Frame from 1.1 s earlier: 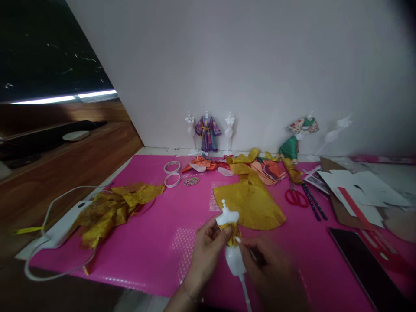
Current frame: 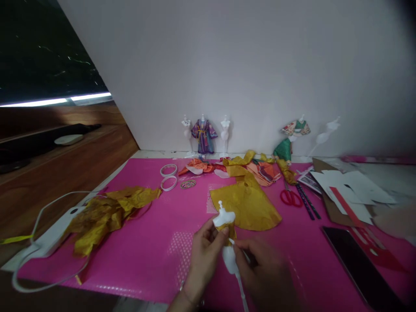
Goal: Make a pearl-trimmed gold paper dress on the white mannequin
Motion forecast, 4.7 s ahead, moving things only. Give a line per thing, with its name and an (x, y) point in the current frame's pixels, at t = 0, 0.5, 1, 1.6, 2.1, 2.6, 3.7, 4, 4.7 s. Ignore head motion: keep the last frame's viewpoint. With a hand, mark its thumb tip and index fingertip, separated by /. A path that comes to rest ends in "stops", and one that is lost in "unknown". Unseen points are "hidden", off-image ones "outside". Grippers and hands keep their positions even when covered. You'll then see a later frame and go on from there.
left hand: (231, 227)/(229, 216) (232, 229)/(230, 216) (229, 222)/(227, 212) (233, 225)/(231, 214) (225, 222)/(224, 210) (230, 227)/(228, 210) (239, 237)/(234, 216) (241, 235)/(236, 216) (234, 232)/(232, 214)
right hand: (240, 246)/(235, 254) (237, 242)/(232, 250) (243, 242)/(238, 250) (236, 239)/(230, 247) (238, 241)/(234, 245) (235, 234)/(228, 238) (243, 237)/(236, 237) (244, 233)/(235, 237) (240, 235)/(233, 238)

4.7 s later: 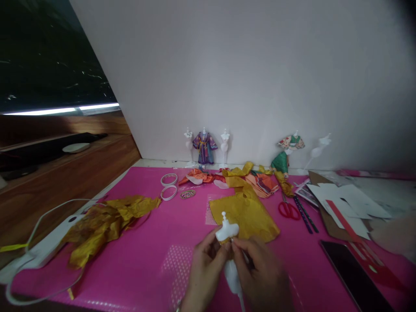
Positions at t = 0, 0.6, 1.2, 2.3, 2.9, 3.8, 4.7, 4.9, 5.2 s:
white mannequin with gold bodice: (230, 253) (224, 247) (224, 233) (237, 225) (238, 227) (223, 253) (228, 261) (229, 261) (226, 258)
small white plastic tucking tool: hidden (251, 244) (242, 252) hidden (255, 246) (253, 275) (236, 256) (237, 257) (235, 260)
left hand: (233, 241)/(231, 223) (221, 229)/(222, 219) (227, 220)/(223, 201) (239, 228)/(235, 217) (240, 236)/(233, 217) (218, 249)/(229, 242) (227, 261)/(225, 248) (235, 260)/(237, 251) (230, 254)/(234, 248)
right hand: (238, 245)/(232, 248) (257, 249)/(254, 254) (222, 254)/(229, 236) (252, 235)/(233, 225) (239, 240)/(241, 228) (255, 275)/(250, 273) (237, 259)/(235, 270) (238, 262)/(237, 274) (238, 267)/(237, 281)

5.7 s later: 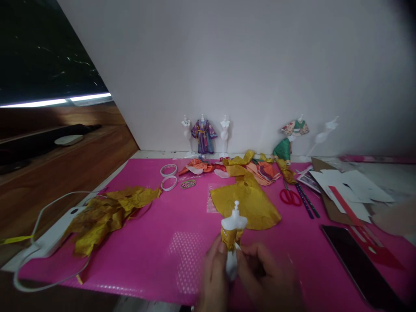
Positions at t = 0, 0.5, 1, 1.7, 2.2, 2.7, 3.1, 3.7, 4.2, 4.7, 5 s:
white mannequin with gold bodice: (231, 247) (229, 243) (231, 247) (233, 246) (228, 242) (231, 247) (234, 249) (229, 245) (230, 246) (233, 247) (228, 238)
small white plastic tucking tool: (237, 246) (239, 246) (238, 242) (241, 234) (242, 239) (238, 243) (237, 244) (234, 247) (236, 248) stops
left hand: (223, 242)/(232, 234) (230, 240)/(235, 232) (234, 243)/(238, 234) (235, 241)/(242, 235) (229, 236)/(234, 238) (233, 243)/(238, 236) (238, 244)/(242, 237) (226, 239)/(232, 243) (227, 239)/(234, 248) (230, 246)/(234, 239) (224, 232)/(234, 242)
right hand: (239, 252)/(238, 263) (241, 250)/(239, 262) (241, 249)/(239, 258) (245, 242)/(244, 254) (245, 244)/(244, 257) (240, 248)/(239, 260) (242, 248)/(241, 261) (240, 253)/(237, 264) (241, 254)/(238, 267) (240, 250)/(238, 262) (242, 251)/(239, 262)

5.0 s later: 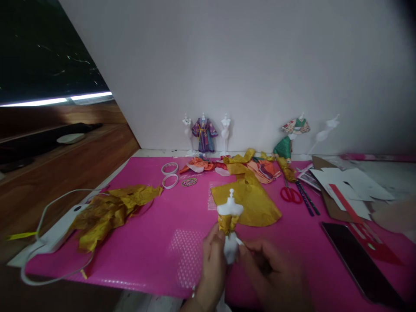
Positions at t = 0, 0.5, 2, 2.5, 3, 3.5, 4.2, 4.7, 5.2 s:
white mannequin with gold bodice: (229, 234) (232, 241) (231, 238) (230, 235) (234, 241) (236, 242) (233, 238) (236, 240) (236, 242)
small white plastic tucking tool: (239, 242) (237, 238) (237, 238) (241, 241) (242, 232) (245, 229) (257, 242) (253, 246) (250, 247)
left hand: (225, 228)/(235, 237) (230, 235)/(236, 239) (226, 232)/(234, 235) (227, 230)/(236, 236) (231, 237)/(234, 232) (233, 235)/(241, 231) (223, 228)/(248, 240) (230, 233)/(242, 244) (232, 234)/(242, 231)
right hand: (243, 246)/(240, 256) (241, 243)/(237, 252) (242, 247)/(236, 248) (244, 246)/(239, 248) (245, 239)/(239, 242) (250, 240)/(244, 239) (270, 248)/(264, 244) (255, 249)/(248, 250) (251, 250)/(247, 246)

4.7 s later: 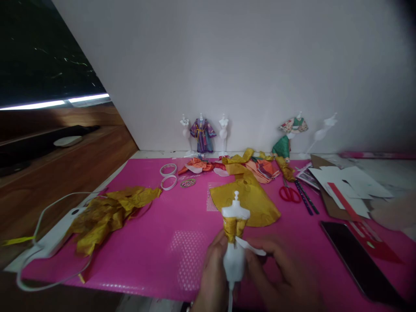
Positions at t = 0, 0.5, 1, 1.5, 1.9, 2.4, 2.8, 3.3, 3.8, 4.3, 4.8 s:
small white plastic tucking tool: (250, 248) (248, 249) (251, 251) (253, 257) (249, 251) (249, 251) (249, 251) (250, 253) (250, 251) stops
left hand: (228, 235)/(241, 245) (230, 235)/(240, 232) (229, 238)/(239, 236) (230, 238)/(236, 234) (228, 236)/(238, 241) stops
right hand: (252, 251)/(246, 252) (248, 252)/(244, 247) (250, 251)/(248, 263) (254, 251)/(252, 264) (250, 251)/(250, 263) (251, 248)/(250, 263) (251, 250)/(250, 265) (252, 251)/(251, 265) (251, 251)/(250, 265) (251, 251)/(250, 264) (252, 249)/(251, 261)

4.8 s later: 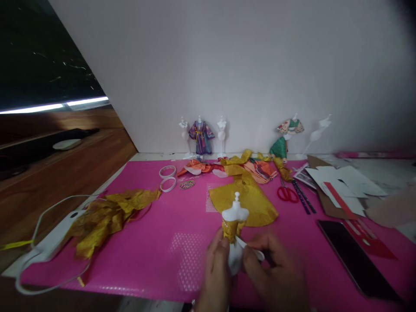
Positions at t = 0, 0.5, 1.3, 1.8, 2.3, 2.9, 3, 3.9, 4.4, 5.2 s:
small white plastic tucking tool: (248, 248) (247, 247) (245, 247) (246, 249) (245, 246) (240, 243) (239, 241) (244, 240) (244, 235) (245, 232)
left hand: (227, 235)/(236, 237) (231, 237)/(237, 231) (229, 234)/(236, 236) (226, 230)/(237, 228) (220, 227)/(241, 232) (226, 234)/(235, 237) (228, 234)/(235, 232) (227, 236)/(240, 246) (235, 248)/(241, 235) (235, 247)/(241, 235)
right hand: (250, 247)/(249, 259) (245, 244)/(243, 255) (245, 245)/(244, 255) (242, 251)/(236, 248) (247, 246)/(236, 244) (245, 246)/(243, 261) (244, 246)/(243, 261) (247, 243)/(246, 263) (248, 241)/(246, 256) (248, 237)/(248, 254)

